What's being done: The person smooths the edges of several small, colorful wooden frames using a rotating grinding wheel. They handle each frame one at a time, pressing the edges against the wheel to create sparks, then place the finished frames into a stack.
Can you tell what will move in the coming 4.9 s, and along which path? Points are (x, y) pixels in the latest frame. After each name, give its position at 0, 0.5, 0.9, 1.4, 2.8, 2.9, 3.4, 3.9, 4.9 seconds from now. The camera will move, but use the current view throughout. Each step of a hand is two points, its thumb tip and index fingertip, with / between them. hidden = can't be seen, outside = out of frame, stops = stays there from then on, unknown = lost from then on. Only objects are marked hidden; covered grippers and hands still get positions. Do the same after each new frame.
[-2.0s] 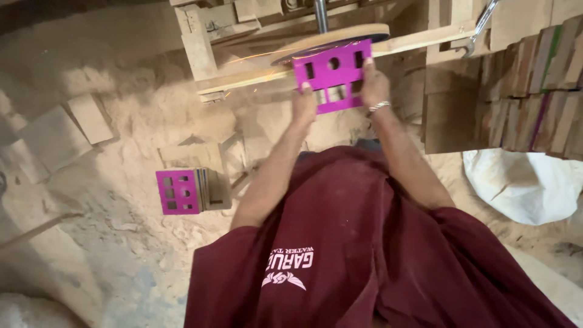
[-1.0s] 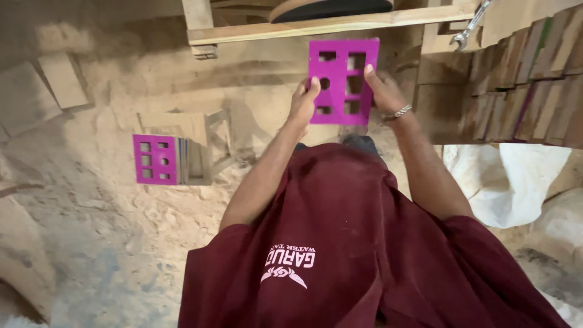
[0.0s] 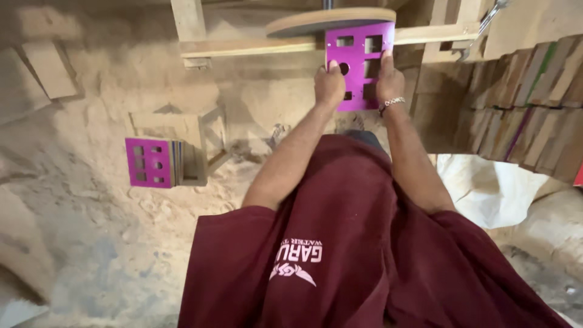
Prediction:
purple wooden frame with cutouts: (359, 67) (390, 82) (328, 109) (298, 64) (376, 159) (372, 162) (327, 152) (296, 88) (324, 84)
left hand: (331, 65)/(330, 73) (369, 72)/(343, 61) (305, 105)/(304, 100) (269, 64)/(279, 75) (326, 171)/(325, 150) (321, 175)/(320, 150) (300, 177)/(288, 143) (272, 97)/(274, 97) (300, 83)/(294, 90)
right hand: (388, 55)/(377, 82) (415, 65)/(409, 88) (355, 87)/(363, 72) (330, 50)/(322, 72) (395, 173)/(410, 141) (385, 177)/(404, 145) (335, 167)/(359, 128) (318, 80)/(311, 90) (347, 70)/(339, 90)

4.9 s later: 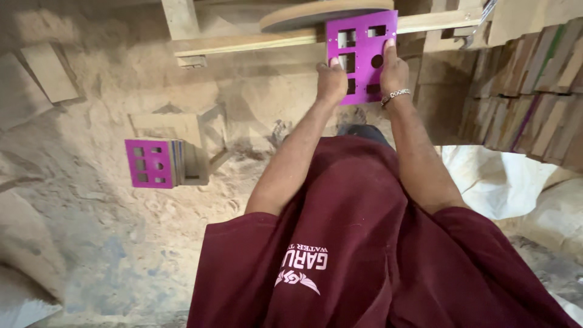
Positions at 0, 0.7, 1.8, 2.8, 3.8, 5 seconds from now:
purple wooden frame with cutouts: (362, 57) (395, 114) (490, 220) outside hidden outside
purple wooden frame with cutouts: (149, 164) (149, 164) (149, 164) (149, 164) (146, 186) (310, 205)
left hand: (334, 57)/(326, 64) (358, 112)/(368, 119) (545, 306)/(538, 244) (373, 178)/(368, 168) (203, 175)/(187, 171) (292, 169)/(288, 156)
right hand: (393, 39)/(379, 63) (442, 141)/(411, 133) (557, 296)/(524, 266) outside (369, 184)/(375, 162) (343, 181)/(349, 160)

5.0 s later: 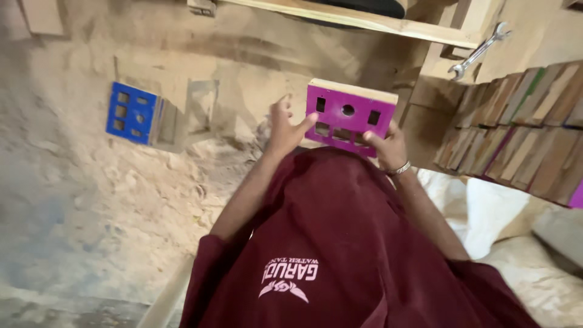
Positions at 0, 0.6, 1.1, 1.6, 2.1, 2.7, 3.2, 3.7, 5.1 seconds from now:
purple wooden frame with cutouts: (349, 117) (391, 14) outside (536, 23) outside (424, 16) (482, 5) outside (559, 13)
left hand: (311, 109)/(305, 103) (315, 33)/(320, 50) (333, 42)/(331, 54) (404, 36)/(384, 50) (396, 109)/(389, 82) (320, 43)/(322, 56) (347, 45)/(342, 57) (423, 44)/(417, 54) (383, 50)/(382, 60)
right hand: (363, 132)/(368, 114) (382, 28)/(370, 45) (404, 33)/(388, 53) (476, 33)/(455, 51) (493, 109)/(478, 88) (389, 37)/(374, 53) (417, 39)/(399, 57) (497, 36)/(490, 45) (439, 43)/(418, 68)

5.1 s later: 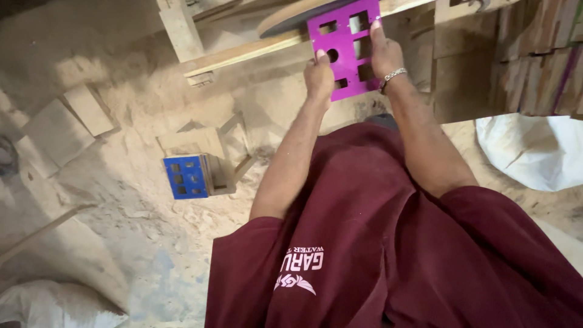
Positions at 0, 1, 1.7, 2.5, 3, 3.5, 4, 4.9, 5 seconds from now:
purple wooden frame with cutouts: (346, 49) (355, 81) (317, 57) (366, 39) (423, 67) (382, 147) (369, 205) (301, 107) (299, 105)
left hand: (322, 48)/(330, 55) (329, 90)/(321, 75) (288, 61)/(298, 69) (334, 44)/(331, 53) (377, 95)/(367, 71) (351, 191)/(315, 159) (272, 239)/(239, 217) (276, 109)/(284, 114) (276, 109)/(284, 112)
right hand: (377, 20)/(371, 49) (387, 70)/(416, 29) (354, 34)/(350, 58) (410, 13)/(401, 38) (470, 51)/(459, 38) (383, 133)/(388, 117) (374, 198)/(392, 179) (316, 99)/(320, 103) (314, 99)/(320, 102)

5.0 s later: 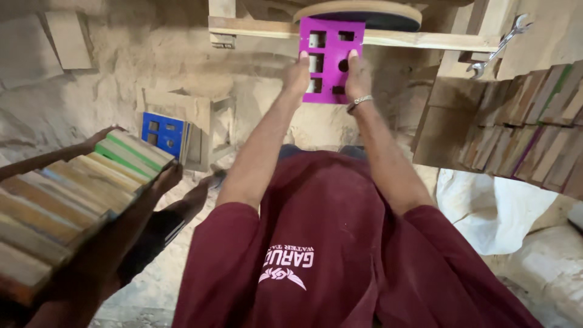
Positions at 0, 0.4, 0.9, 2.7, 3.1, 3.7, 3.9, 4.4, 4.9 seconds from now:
purple wooden frame with cutouts: (331, 61) (359, 72) (435, 70) hidden hidden outside stops
orange wooden frame with cutouts: hidden (128, 183) (128, 183) hidden outside (308, 189) (362, 193) (428, 76) (416, 51)
left hand: (308, 56)/(309, 66) (333, 61)/(332, 69) (413, 63)/(402, 71) unknown
right hand: (355, 55)/(349, 67) (384, 58)/(372, 74) (458, 66)/(436, 79) (351, 97)/(353, 82) (248, 159)/(244, 140) (325, 163)/(335, 139) (375, 157)/(381, 144) (437, 64)/(426, 62) (428, 45)/(413, 64)

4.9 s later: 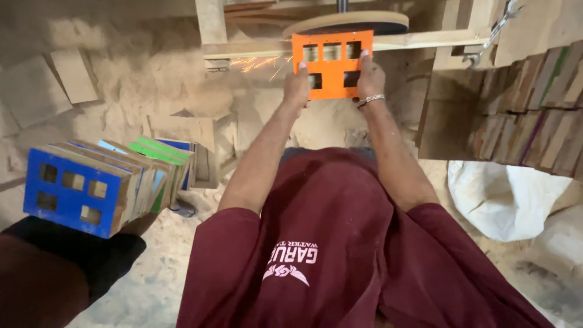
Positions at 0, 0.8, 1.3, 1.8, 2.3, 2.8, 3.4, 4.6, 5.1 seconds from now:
orange wooden frame with cutouts: (332, 66) (396, 61) (333, 114) (335, 69) (323, 60) (363, 64) (330, 106) (352, 62) (358, 113)
left hand: (304, 63)/(309, 81) (354, 68)/(359, 68) (302, 149)/(264, 113) (306, 61)/(313, 67) (303, 55)/(310, 63) (346, 54)/(343, 71) (295, 109)/(301, 106) (326, 58)/(314, 70) (338, 112)/(312, 82)
right hand: (368, 54)/(358, 72) (431, 59)/(426, 63) (354, 127)/(367, 103) (356, 59)/(342, 64) (351, 47)/(342, 66) (395, 52)/(384, 69) (361, 94)/(373, 80) (392, 50)/(380, 63) (383, 98)/(392, 97)

